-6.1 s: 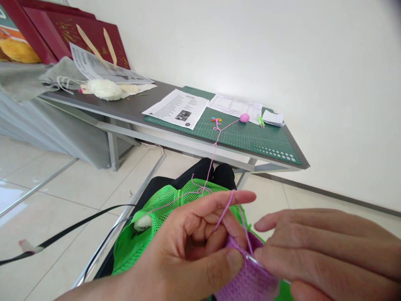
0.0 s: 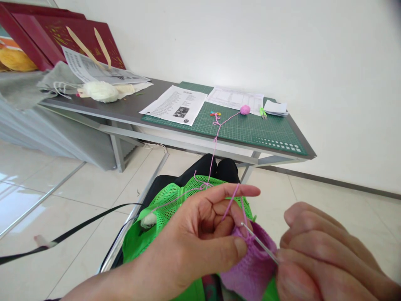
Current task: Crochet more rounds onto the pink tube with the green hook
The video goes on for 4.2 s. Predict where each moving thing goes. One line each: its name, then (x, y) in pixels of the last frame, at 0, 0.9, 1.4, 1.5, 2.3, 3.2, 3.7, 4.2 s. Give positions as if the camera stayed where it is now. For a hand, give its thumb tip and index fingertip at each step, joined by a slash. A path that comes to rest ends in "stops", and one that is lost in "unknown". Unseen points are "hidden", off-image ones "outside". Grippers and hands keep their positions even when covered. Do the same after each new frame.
pink crocheted tube: (249, 263) (253, 261) (252, 259) (249, 249) (246, 246) (249, 267) (249, 255) (247, 243)
green crochet hook: (266, 248) (325, 267) (333, 271) (338, 271) (301, 248) (317, 257) (345, 255) (344, 251)
pink yarn strand: (235, 196) (230, 191) (229, 191) (225, 187) (209, 175) (214, 174) (208, 168) (209, 170)
left hand: (261, 238)/(260, 189) (259, 241)/(257, 185) (258, 236)/(256, 184) (255, 231)/(252, 182) (248, 234)/(216, 144) (245, 239)/(232, 154) (231, 211)/(223, 152) (240, 218)/(227, 156)
right hand: (267, 247)/(282, 280) (266, 259)/(305, 269) (280, 238)/(324, 283) (294, 227)/(316, 265) (251, 236)/(254, 234) (251, 233)/(270, 253) (282, 266)/(275, 250) (258, 225)/(267, 237)

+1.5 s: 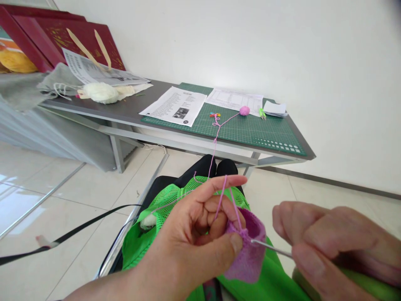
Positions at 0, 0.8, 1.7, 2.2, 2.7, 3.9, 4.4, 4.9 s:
pink crocheted tube: (247, 249) (244, 246) (247, 268) (248, 256) (246, 243) (226, 232) (227, 237) (243, 260)
green crochet hook: (335, 271) (299, 249) (314, 258) (342, 255) (342, 251) (269, 232) (277, 239) (301, 250)
pink yarn strand: (224, 188) (207, 176) (213, 175) (208, 169) (209, 171) (185, 175) (186, 179) (166, 212)
left hand: (253, 231)/(250, 182) (246, 235)/(215, 145) (243, 240)/(231, 155) (230, 212)/(221, 152) (238, 218)/(226, 156) (221, 207)/(212, 170) (221, 214)/(216, 181) (222, 221)/(229, 233)
right hand: (291, 228)/(313, 266) (250, 237)/(252, 235) (249, 234)/(268, 254) (280, 266)/(273, 251) (256, 226)/(266, 238) (236, 219)/(237, 227) (235, 219)/(240, 232) (260, 233)/(254, 243)

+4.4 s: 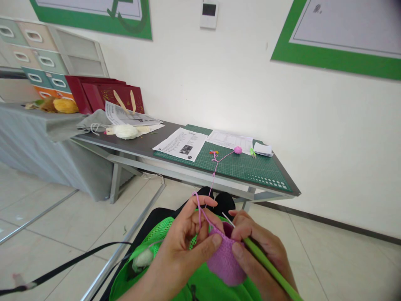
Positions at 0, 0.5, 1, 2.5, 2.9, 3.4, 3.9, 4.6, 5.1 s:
pink crocheted tube: (226, 255) (237, 271) (233, 272) (249, 241) (248, 246) (260, 242) (243, 255) (244, 264) (250, 257)
green crochet hook: (262, 258) (275, 262) (275, 262) (292, 266) (295, 268) (309, 266) (279, 266) (290, 257) (301, 266)
pink yarn strand: (199, 205) (186, 227) (180, 224) (204, 221) (203, 231) (216, 217) (231, 198) (232, 218) (203, 215)
left hand: (221, 232)/(217, 209) (221, 240)/(227, 250) (216, 233)/(218, 253) (190, 236)/(198, 214) (201, 240)/(211, 226) (206, 212)/(208, 219) (237, 241)/(242, 254) (223, 232)/(227, 250) (190, 192)/(192, 200)
right hand: (232, 242)/(235, 253) (247, 248)/(245, 262) (247, 246)/(244, 262) (252, 227)/(253, 243) (251, 232)/(252, 249) (265, 227)/(264, 244) (240, 238)/(245, 247) (268, 274)/(262, 266) (262, 261)/(269, 270)

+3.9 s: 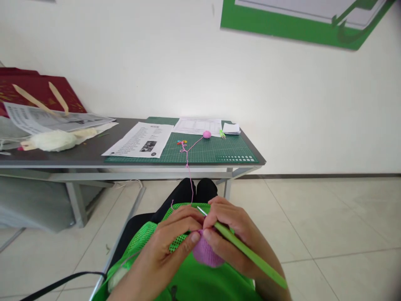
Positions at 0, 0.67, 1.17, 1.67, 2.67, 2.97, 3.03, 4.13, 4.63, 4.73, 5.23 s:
pink crocheted tube: (209, 249) (203, 266) (212, 252) (235, 237) (209, 256) (205, 261) (204, 263) (218, 248) (223, 246) (223, 249) (218, 245)
green crochet hook: (242, 247) (248, 238) (258, 242) (283, 238) (252, 243) (249, 242) (249, 245) (269, 250) (272, 250) (273, 251) (266, 251)
pink yarn strand: (191, 192) (193, 215) (161, 222) (154, 208) (172, 213) (169, 211) (168, 212) (177, 227) (157, 215) (159, 215) (166, 219)
left hand: (203, 235)/(209, 247) (177, 238)/(186, 255) (135, 204)/(138, 213) (105, 184)/(104, 179) (197, 247)/(201, 263) (193, 241)/(199, 257) (193, 241)/(199, 258) (161, 223)/(170, 239) (113, 190)/(113, 199) (108, 189)/(110, 194) (156, 199)/(164, 187)
right hand: (204, 233)/(209, 241) (224, 269)/(224, 257) (223, 253)/(232, 257) (244, 235)/(252, 243) (218, 260)/(215, 250) (220, 273)/(217, 254) (219, 277)/(218, 256) (225, 244)/(230, 250) (231, 246)/(237, 251) (232, 247)/(239, 253) (226, 250)/(234, 257)

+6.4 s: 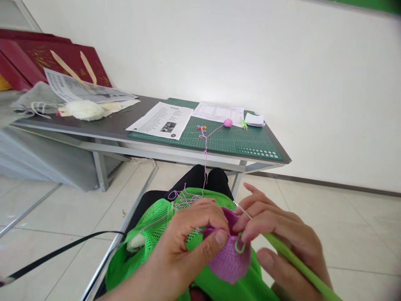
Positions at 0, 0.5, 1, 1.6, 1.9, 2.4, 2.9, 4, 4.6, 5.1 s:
pink crocheted tube: (229, 249) (220, 246) (216, 252) (216, 270) (217, 267) (219, 269) (223, 259) (221, 259) (218, 258) (217, 255)
green crochet hook: (288, 256) (271, 255) (266, 255) (270, 255) (271, 256) (283, 258) (284, 257) (275, 259) (275, 280) (273, 276)
left hand: (231, 229)/(229, 254) (228, 226)/(229, 255) (223, 226)/(224, 252) (218, 221)/(215, 250) (216, 218)/(214, 246) (218, 217)/(221, 247) (228, 246)/(225, 246) (227, 241)/(218, 252) (227, 256)/(217, 268) (223, 254)/(220, 273)
right hand: (242, 248)/(241, 246) (232, 236)/(233, 242) (230, 229)/(233, 245) (228, 244)/(232, 250) (227, 250)/(228, 247) (231, 256)/(235, 258) (231, 242)/(236, 251) (227, 240)/(233, 255) (279, 261)/(264, 292) (280, 252)/(266, 298)

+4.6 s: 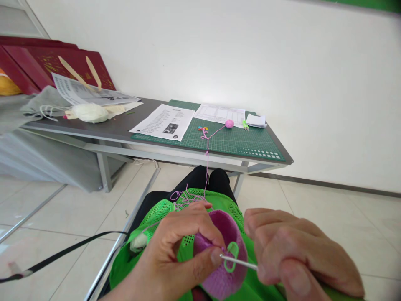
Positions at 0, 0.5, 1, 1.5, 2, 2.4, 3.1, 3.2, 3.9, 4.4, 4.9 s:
pink crocheted tube: (221, 255) (220, 253) (213, 238) (207, 236) (214, 253) (219, 265) (222, 221) (224, 219) (234, 234) (240, 243) (239, 232)
green crochet hook: (276, 274) (274, 272) (242, 255) (233, 243) (259, 268) (264, 266) (263, 257) (263, 258) (266, 228) (267, 213) (287, 229)
pink yarn strand: (189, 199) (189, 199) (189, 199) (189, 199) (189, 199) (189, 199) (195, 202) (195, 202) (203, 176) (211, 206) (209, 214)
left hand: (229, 253)/(219, 265) (225, 252)/(223, 270) (223, 238)/(225, 250) (215, 231)/(228, 236) (219, 245)/(228, 252) (231, 260)/(232, 265) (194, 238)/(215, 245) (196, 238)/(216, 248) (167, 163)/(170, 157) (194, 181)/(209, 187) (207, 220)/(214, 221)
right hand: (278, 256)/(265, 287) (280, 248)/(267, 293) (232, 251)/(257, 296) (221, 265)/(236, 277) (225, 245)/(237, 275) (229, 256)/(232, 264) (229, 214)/(226, 237) (230, 214)/(227, 234) unknown

